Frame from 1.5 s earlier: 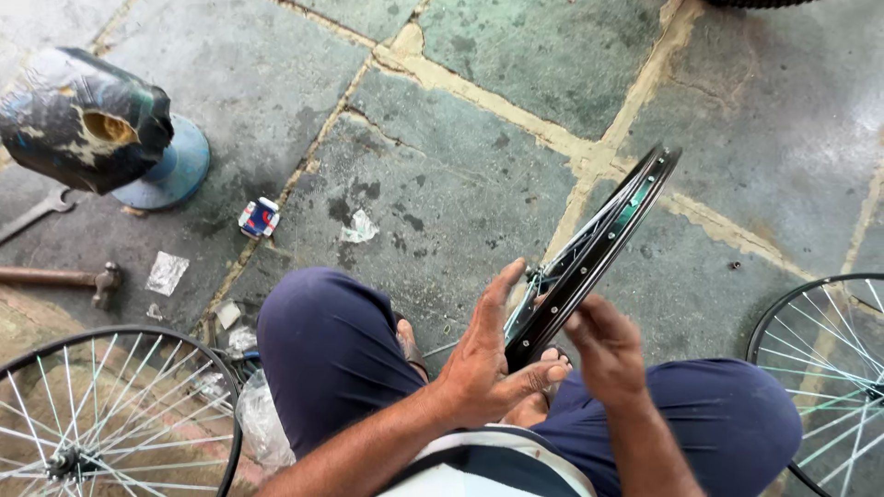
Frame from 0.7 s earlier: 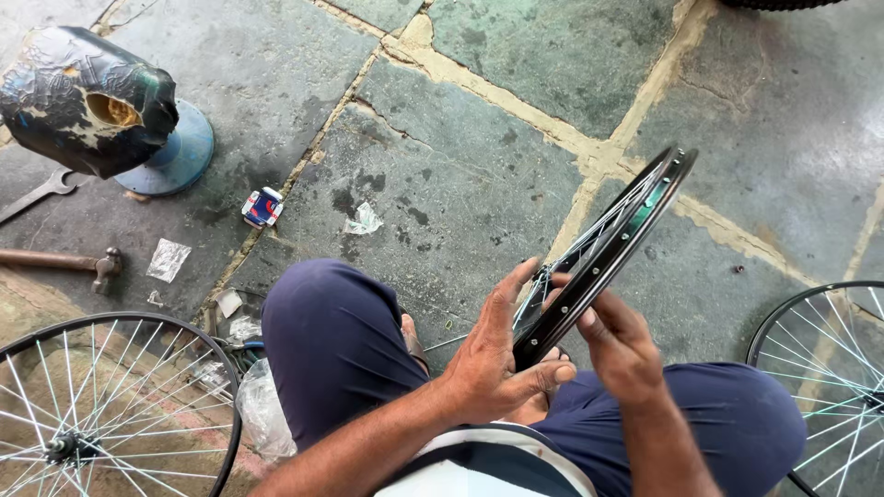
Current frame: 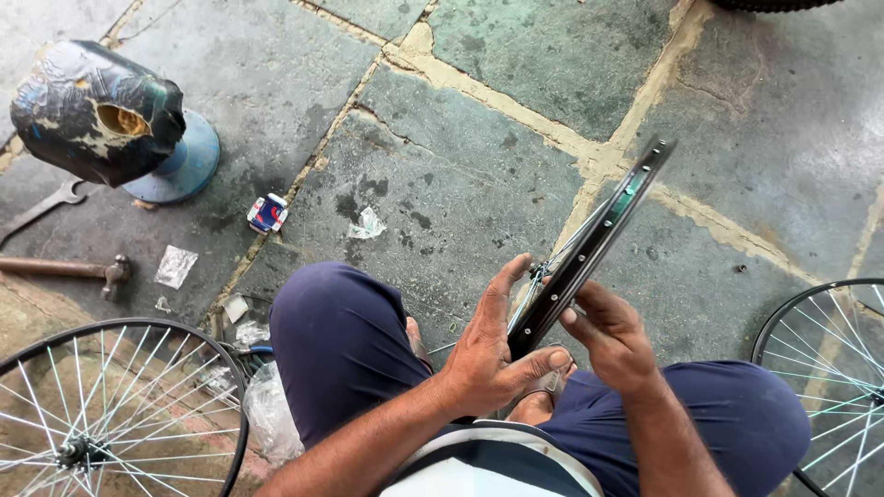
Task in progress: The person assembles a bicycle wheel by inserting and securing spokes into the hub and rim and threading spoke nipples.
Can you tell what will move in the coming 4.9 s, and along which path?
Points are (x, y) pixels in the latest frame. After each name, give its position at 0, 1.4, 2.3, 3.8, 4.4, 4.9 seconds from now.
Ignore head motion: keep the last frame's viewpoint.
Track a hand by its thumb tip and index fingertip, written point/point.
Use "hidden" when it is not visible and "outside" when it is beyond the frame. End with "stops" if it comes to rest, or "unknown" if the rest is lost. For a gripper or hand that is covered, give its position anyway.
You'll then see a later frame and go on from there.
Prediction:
black-rimmed spoked bicycle wheel: (580, 260) (566, 276) (592, 262) (607, 267) (609, 270) (580, 282)
small metal spoke wrench: (570, 313) (605, 277) (592, 311) (598, 321) hidden hidden
left hand: (560, 363)/(515, 262) (552, 320)/(558, 226) (565, 361)/(538, 260) (578, 369)/(539, 264) (581, 376)/(546, 269) (602, 351)/(578, 230)
right hand: (569, 320)/(559, 294) (597, 294)/(601, 286) (571, 316)/(572, 278) (566, 288)/(598, 306) (582, 327)/(587, 281) (553, 316)/(573, 289)

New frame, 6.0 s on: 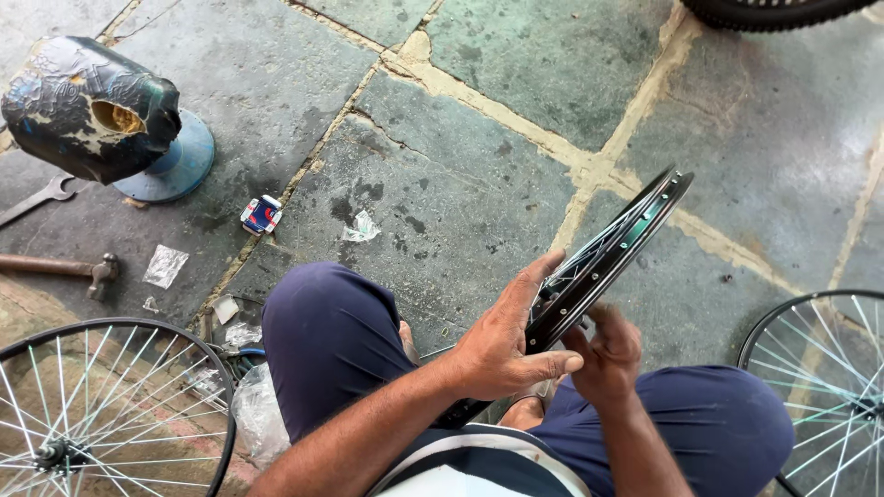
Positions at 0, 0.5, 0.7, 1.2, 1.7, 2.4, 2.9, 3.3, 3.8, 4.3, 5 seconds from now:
black-rimmed spoked bicycle wheel: (587, 279) (588, 282) (589, 282) (568, 275) (565, 262) (563, 263) (561, 264) (570, 261) (564, 271) (579, 272) (573, 270)
small metal spoke wrench: (586, 326) (589, 323) (590, 323) (588, 294) (572, 296) (567, 312) (568, 311) (570, 310) (561, 314) (567, 315) (574, 317)
left hand: (579, 367)/(554, 250) (577, 369)/(552, 251) (579, 366)/(557, 252) (545, 341)/(553, 239) (546, 367)/(530, 260) (552, 366)/(515, 254) (549, 363)/(507, 253) (550, 362)/(511, 257) (550, 372)/(510, 261) (554, 385)/(515, 269) (552, 374)/(509, 264)
right hand: (556, 312)/(567, 294) (561, 327)/(562, 289) (573, 315)/(582, 294) (591, 312)/(595, 291) (574, 298)/(554, 279) (531, 306)/(552, 289) (518, 295)/(512, 283) (538, 281)/(564, 302) (532, 336)/(523, 296) (533, 294)/(548, 278) (549, 309)/(550, 293)

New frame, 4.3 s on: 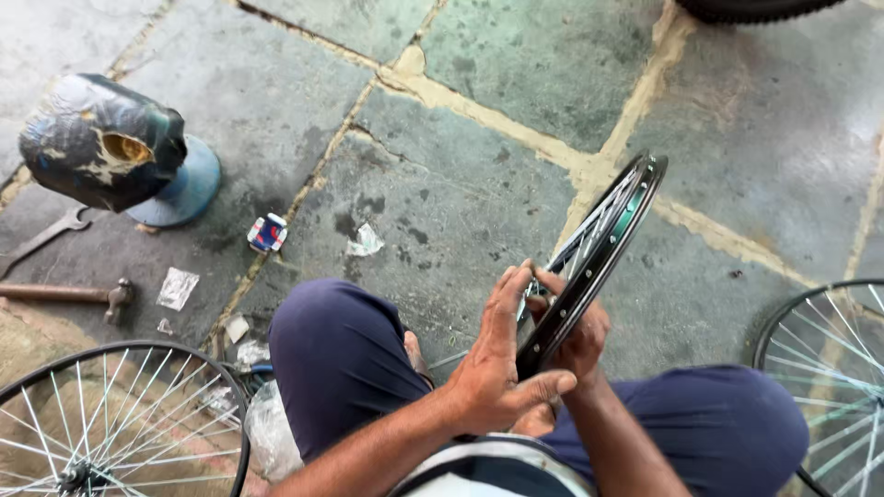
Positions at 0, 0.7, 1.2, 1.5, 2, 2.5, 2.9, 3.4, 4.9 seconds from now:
black-rimmed spoked bicycle wheel: (584, 273) (578, 272) (579, 269) (578, 267) (572, 269) (577, 269) (573, 268) (564, 276) (563, 289)
left hand: (567, 388)/(520, 273) (564, 376)/(515, 270) (568, 375)/(519, 268) (561, 375)/(513, 267) (563, 373)/(514, 265) (565, 380)/(517, 272) (562, 376)/(511, 270) (571, 361)/(533, 251) (552, 373)/(523, 274)
right hand: (541, 298)/(554, 280) (559, 312)/(558, 296) (543, 309)/(582, 308) (577, 316)/(559, 283) (553, 317)/(551, 296) (536, 301)/(579, 302) (569, 330)/(556, 287) (569, 317)/(570, 303) (570, 310)/(561, 296)

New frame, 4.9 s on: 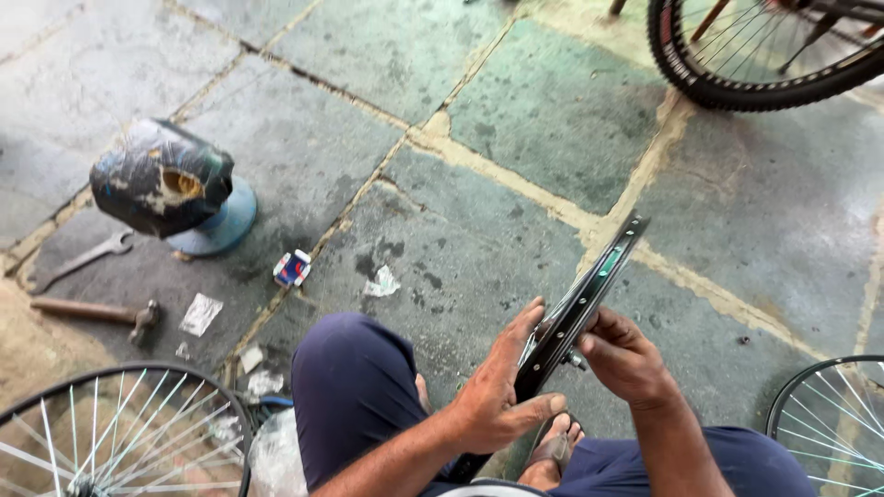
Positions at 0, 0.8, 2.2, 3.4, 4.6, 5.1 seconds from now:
black-rimmed spoked bicycle wheel: (566, 323) (575, 343) (588, 323) (570, 314) stops
small metal spoke wrench: hidden (562, 386) (579, 367) (571, 357) hidden (578, 355)
left hand: (555, 401)/(531, 308) (559, 432)/(521, 331) (565, 425)/(533, 323) (549, 400)/(547, 302) (551, 415)/(513, 317) (573, 392)/(553, 299)
right hand: (571, 348)/(562, 334) (547, 393)/(551, 362) (541, 379)/(539, 343) (570, 356)/(569, 339) (554, 339)/(543, 313) (583, 349)/(571, 326)

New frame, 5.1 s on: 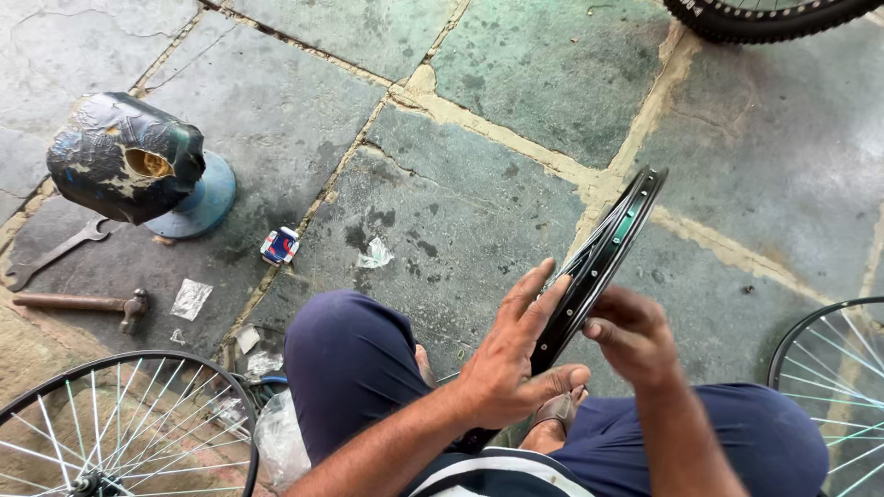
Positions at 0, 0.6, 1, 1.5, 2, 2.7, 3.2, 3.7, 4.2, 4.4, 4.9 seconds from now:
left hand: (585, 373)/(561, 272) (581, 375)/(555, 276) (581, 376)/(558, 280) (581, 376)/(556, 278) (581, 374)/(556, 277) (579, 374)/(552, 278) (579, 371)/(552, 279) (577, 371)/(551, 277) (579, 374)/(553, 279) (593, 351)/(573, 251) (554, 374)/(550, 277)
right hand: (596, 322)/(583, 298) (553, 316)/(557, 288) (563, 326)/(549, 302) (589, 317)/(576, 289) (568, 321)/(568, 304) (564, 322)/(572, 303) (561, 316)/(577, 299) (573, 324)/(560, 295) (574, 321)/(568, 307) (582, 324)/(573, 304) (580, 303)/(578, 289)

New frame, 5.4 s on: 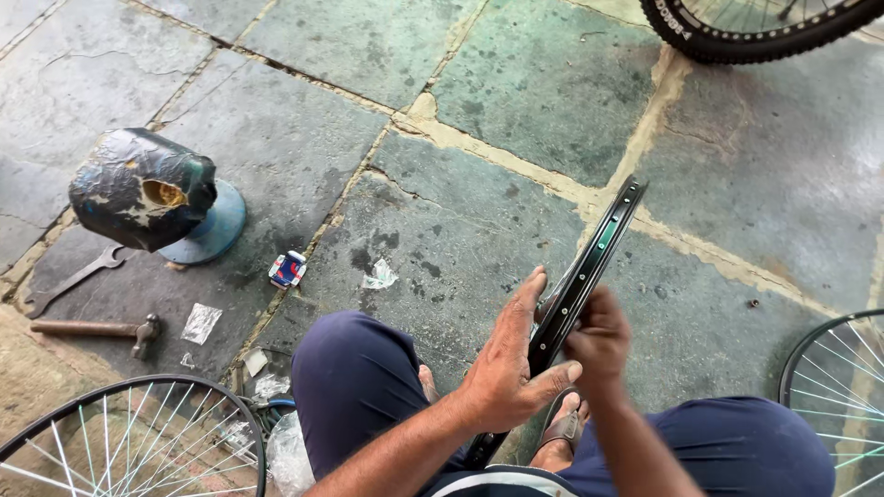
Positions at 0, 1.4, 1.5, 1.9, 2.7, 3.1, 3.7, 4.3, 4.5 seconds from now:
black-rimmed spoked bicycle wheel: (566, 301) (573, 314) (571, 312) (567, 310) (570, 328) (567, 312) stops
small metal spoke wrench: hidden (585, 347) hidden hidden hidden (589, 325) (589, 341) stops
left hand: (573, 373)/(532, 278) (579, 391)/(530, 293) (577, 390)/(530, 292) (570, 387)/(520, 292) (597, 356)/(580, 258) (546, 393)/(547, 296) (574, 391)/(544, 290) (572, 391)/(551, 298) (573, 394)/(551, 302)
right hand: (566, 321)/(578, 296) (555, 352)/(560, 325) (565, 352)/(570, 330) (570, 348)/(554, 317) (584, 353)/(580, 332) (589, 351)/(591, 331) (557, 319)/(581, 322) (554, 345)/(569, 311) (550, 351)/(555, 328)

